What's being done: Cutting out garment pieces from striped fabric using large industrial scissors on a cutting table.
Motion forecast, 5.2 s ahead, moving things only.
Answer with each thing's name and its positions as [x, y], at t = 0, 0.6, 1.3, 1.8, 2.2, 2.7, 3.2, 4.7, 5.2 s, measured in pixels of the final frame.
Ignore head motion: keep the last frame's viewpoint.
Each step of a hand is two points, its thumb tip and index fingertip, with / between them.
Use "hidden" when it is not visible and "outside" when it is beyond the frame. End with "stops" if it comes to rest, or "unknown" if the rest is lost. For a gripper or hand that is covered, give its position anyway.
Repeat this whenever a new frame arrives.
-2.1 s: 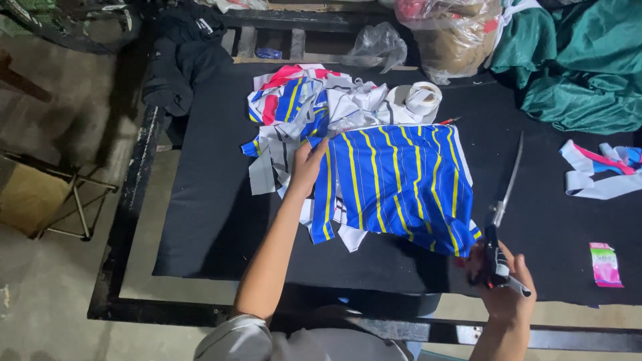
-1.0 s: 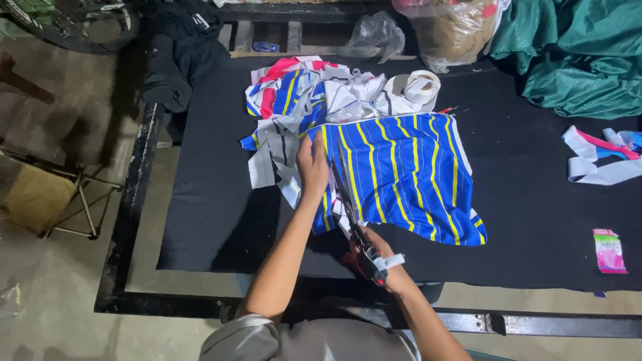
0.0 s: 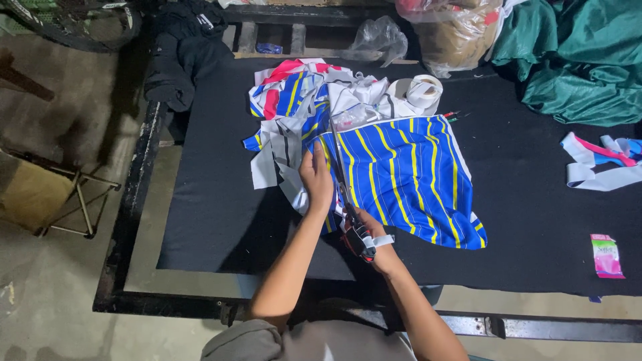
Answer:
large tailor's scissors: [347, 204] [346, 203] [349, 204] [352, 206] [355, 205] [355, 203] [356, 205] [357, 202] [376, 194]
left hand: [320, 147]/[327, 144] [318, 144]/[328, 144] [320, 145]/[331, 146] [320, 145]/[331, 148] [322, 144]/[334, 147] [321, 144]/[333, 151] [322, 143]/[335, 163] [321, 149]/[328, 148] [321, 149]/[329, 152]
right hand: [345, 228]/[341, 211] [345, 224]/[342, 212] [345, 225]/[344, 209] [347, 228]/[347, 212] [349, 224]/[350, 208] [351, 225]/[351, 209] [355, 230]/[352, 220] [355, 223]/[354, 213] [377, 220]/[379, 205]

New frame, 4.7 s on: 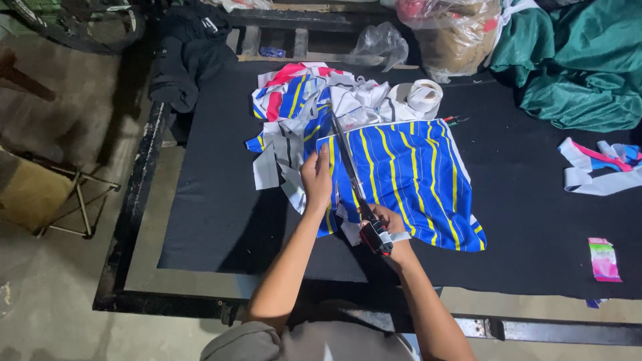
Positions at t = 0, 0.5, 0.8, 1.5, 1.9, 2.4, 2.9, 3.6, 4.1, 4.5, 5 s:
large tailor's scissors: [361, 201] [380, 192] [474, 203] [487, 201] [503, 200] stops
blue and yellow striped fabric panel: [405, 183] [401, 180] [401, 180] [401, 180] [401, 180] [401, 180] [401, 180] [401, 180] [401, 180] [401, 180] [399, 171]
narrow blue and yellow fabric strip: [330, 206] [328, 196] [321, 193] [322, 209] [341, 213] [361, 240] [360, 244] [346, 212] [364, 94] [358, 110] [358, 110]
left hand: [324, 150]/[331, 149] [325, 150]/[333, 153] [321, 163]/[324, 179] [345, 203]/[345, 196] [344, 187]/[346, 180] [335, 209]/[334, 174] [339, 225]/[368, 212] [300, 195]/[302, 183] [319, 91]/[325, 92] [321, 129]/[313, 137] [352, 150]/[341, 143]
right hand: [357, 223]/[357, 214] [380, 221]/[381, 206] [467, 237]/[477, 213] [460, 219]/[474, 206] [342, 257]/[339, 256] [370, 254]/[361, 247] [371, 253]/[368, 229] [373, 235]/[374, 233] [406, 95]/[403, 98] [410, 114]/[419, 101] [431, 196]/[437, 187]

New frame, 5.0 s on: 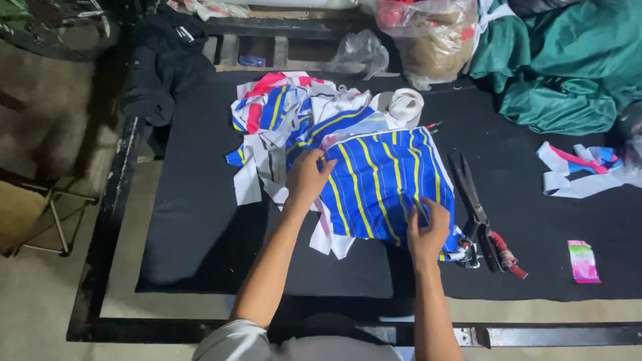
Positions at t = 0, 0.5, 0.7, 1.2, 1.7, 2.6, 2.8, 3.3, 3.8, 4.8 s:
blue and yellow striped fabric panel: [383, 183] [423, 215] [396, 213] [385, 270] [369, 249] [383, 238] [376, 234] [374, 219] [383, 249] [348, 238]
left hand: [335, 164]/[324, 156] [366, 245]/[360, 246] [341, 252]/[344, 248] [345, 278]/[336, 281] [297, 236]/[301, 228] [293, 261]/[306, 243] [274, 230]/[277, 220] [248, 224]/[233, 218] [232, 257]/[237, 242] [231, 216]/[241, 216]
right hand: [416, 208]/[421, 199] [373, 231]/[376, 221] [392, 216]/[403, 217] [376, 257]/[361, 245] [434, 236]/[435, 230] [477, 232]/[467, 221] [473, 222]/[464, 221] [491, 240]/[480, 236] [532, 249]/[523, 239] [470, 236]/[459, 235]

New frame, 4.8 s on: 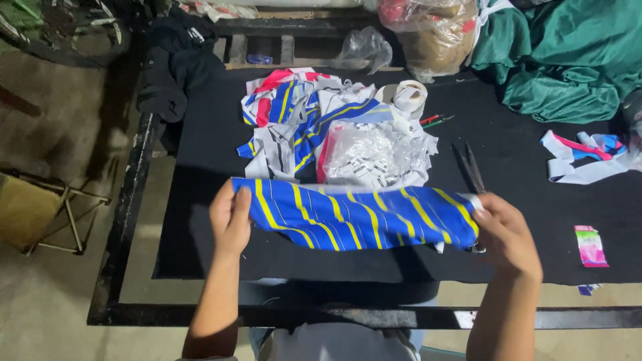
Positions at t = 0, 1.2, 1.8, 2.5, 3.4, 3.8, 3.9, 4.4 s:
blue and yellow striped fabric panel: [356, 216] [353, 160] [353, 171] [354, 175] [357, 171] [377, 43] [389, 48] [357, 125]
left hand: [246, 191]/[254, 194] [311, 212]/[292, 219] [271, 194]/[290, 191] [285, 214]/[295, 201] [300, 215]/[300, 219] [276, 29]/[276, 26] [282, 34]/[279, 22] [307, 175]/[307, 175]
right hand: [475, 212]/[464, 212] [422, 204]/[440, 199] [443, 201]/[432, 205] [426, 228]/[417, 215] [431, 208]/[428, 201] [507, 28]/[507, 27] [535, 25]/[534, 26] [434, 169]/[439, 166]

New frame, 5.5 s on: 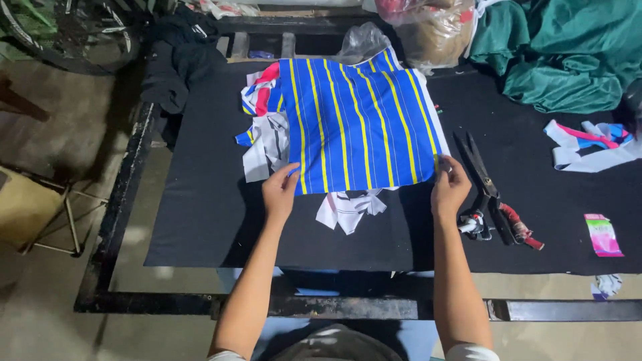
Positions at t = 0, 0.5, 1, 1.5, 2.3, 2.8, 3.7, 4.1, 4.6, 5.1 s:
large tailor's scissors: [491, 191] [491, 191] [491, 191] [491, 191] [487, 196] [484, 213] [435, 254] [401, 258] [373, 280] [357, 268]
blue and yellow striped fabric panel: [361, 125] [367, 132] [370, 138] [372, 140] [370, 138] [366, 136] [362, 136] [361, 128] stops
left hand: [297, 174]/[298, 163] [317, 185]/[319, 180] [321, 195]/[328, 182] [334, 200]/[340, 187] [324, 183]/[311, 166] [339, 183]/[337, 185] [330, 187]/[335, 180] [337, 150]/[336, 151] [322, 157]/[324, 159] [331, 173]/[329, 165]
right hand: [440, 170]/[440, 155] [459, 168]/[461, 161] [443, 173]/[460, 168] [451, 173]/[468, 170] [469, 215]/[478, 212] [458, 239]/[478, 234] [429, 285]/[418, 266] [391, 285]/[382, 272] [364, 292]/[353, 289] [365, 315]/[337, 289]

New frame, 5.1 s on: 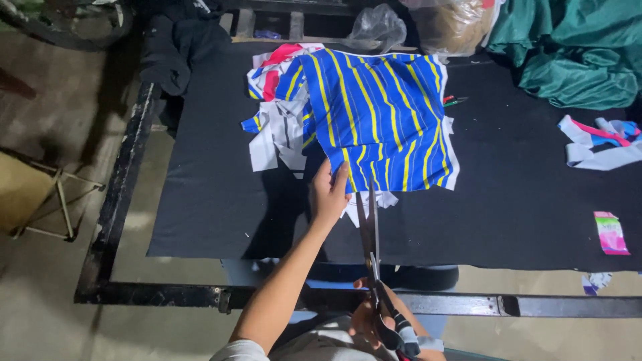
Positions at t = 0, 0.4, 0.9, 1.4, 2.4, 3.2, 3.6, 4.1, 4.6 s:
large tailor's scissors: [373, 265] [369, 266] [366, 280] [367, 283] [363, 254] stops
left hand: [348, 166]/[345, 157] [342, 171]/[341, 166] [336, 171]/[335, 178] [339, 167]/[334, 165] stops
right hand: [385, 315]/[351, 286] [382, 313]/[349, 290] [363, 323]/[354, 290] [379, 324]/[357, 278] [365, 295]/[357, 251] [363, 291]/[358, 250] [363, 289]/[354, 254] stops

